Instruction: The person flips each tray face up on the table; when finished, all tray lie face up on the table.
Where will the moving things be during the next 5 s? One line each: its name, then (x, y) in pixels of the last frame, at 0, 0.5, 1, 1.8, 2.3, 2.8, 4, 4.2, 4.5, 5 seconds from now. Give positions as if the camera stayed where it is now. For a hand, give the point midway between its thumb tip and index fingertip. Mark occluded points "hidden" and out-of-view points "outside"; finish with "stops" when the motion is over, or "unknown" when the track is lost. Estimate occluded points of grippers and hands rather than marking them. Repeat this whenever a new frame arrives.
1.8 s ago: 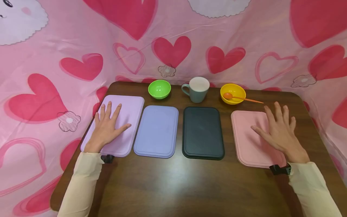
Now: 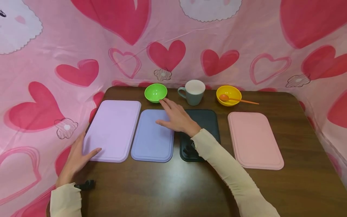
left hand: (89, 141) (90, 144) (89, 144) (90, 147) (89, 150) (89, 149) (82, 147) (82, 147) (80, 146) (71, 147)
right hand: (158, 111) (141, 114) (134, 115) (134, 114) (134, 113) (132, 114) stops

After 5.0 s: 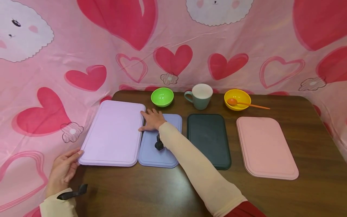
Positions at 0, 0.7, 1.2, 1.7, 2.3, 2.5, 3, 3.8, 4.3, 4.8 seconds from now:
large lilac tray: (114, 132) (111, 131) (109, 130) (111, 129) (114, 129) (115, 129) (120, 130) (128, 130) (132, 129) (135, 129)
left hand: (79, 151) (75, 148) (75, 145) (79, 142) (88, 140) (89, 141) (100, 141) (117, 143) (127, 144) (113, 131)

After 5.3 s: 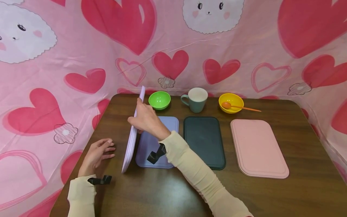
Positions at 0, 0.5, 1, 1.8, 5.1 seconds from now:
large lilac tray: (133, 131) (134, 131) (133, 132) (129, 132) (112, 140)
left hand: (110, 141) (117, 145) (118, 145) (111, 141) (86, 139)
right hand: (133, 107) (135, 110) (136, 110) (139, 112) (127, 137)

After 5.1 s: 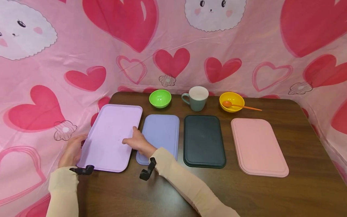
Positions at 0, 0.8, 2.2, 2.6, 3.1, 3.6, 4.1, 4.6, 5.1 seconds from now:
left hand: (86, 136) (90, 136) (86, 131) (93, 125) (123, 137) (136, 148) (144, 158) (144, 160) (145, 162)
right hand: (127, 135) (125, 136) (131, 130) (141, 124) (157, 118) (169, 115) (171, 113) (171, 114) (172, 117)

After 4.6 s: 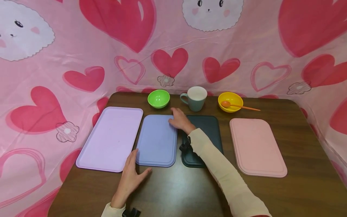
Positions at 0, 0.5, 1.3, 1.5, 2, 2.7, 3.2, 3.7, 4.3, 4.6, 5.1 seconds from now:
left hand: (142, 160) (143, 162) (144, 160) (144, 160) (144, 158) (142, 158) (141, 158) (139, 156) (140, 154) (141, 154) (145, 153)
right hand: (169, 114) (170, 117) (169, 118) (168, 118) (168, 119) (168, 118) (168, 117) (167, 116) (162, 114) (155, 117) (149, 121)

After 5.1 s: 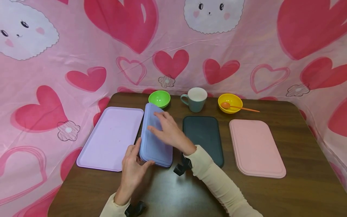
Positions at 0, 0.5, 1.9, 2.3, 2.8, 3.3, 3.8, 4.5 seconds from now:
periwinkle blue tray: (157, 136) (160, 135) (166, 134) (166, 134) (169, 134) (173, 134) (174, 135) (177, 136)
left hand: (146, 152) (153, 151) (163, 151) (164, 151) (163, 151) (158, 149) (154, 149) (154, 149)
right hand: (150, 120) (150, 119) (157, 122) (157, 121) (161, 120) (168, 120) (175, 118) (188, 121)

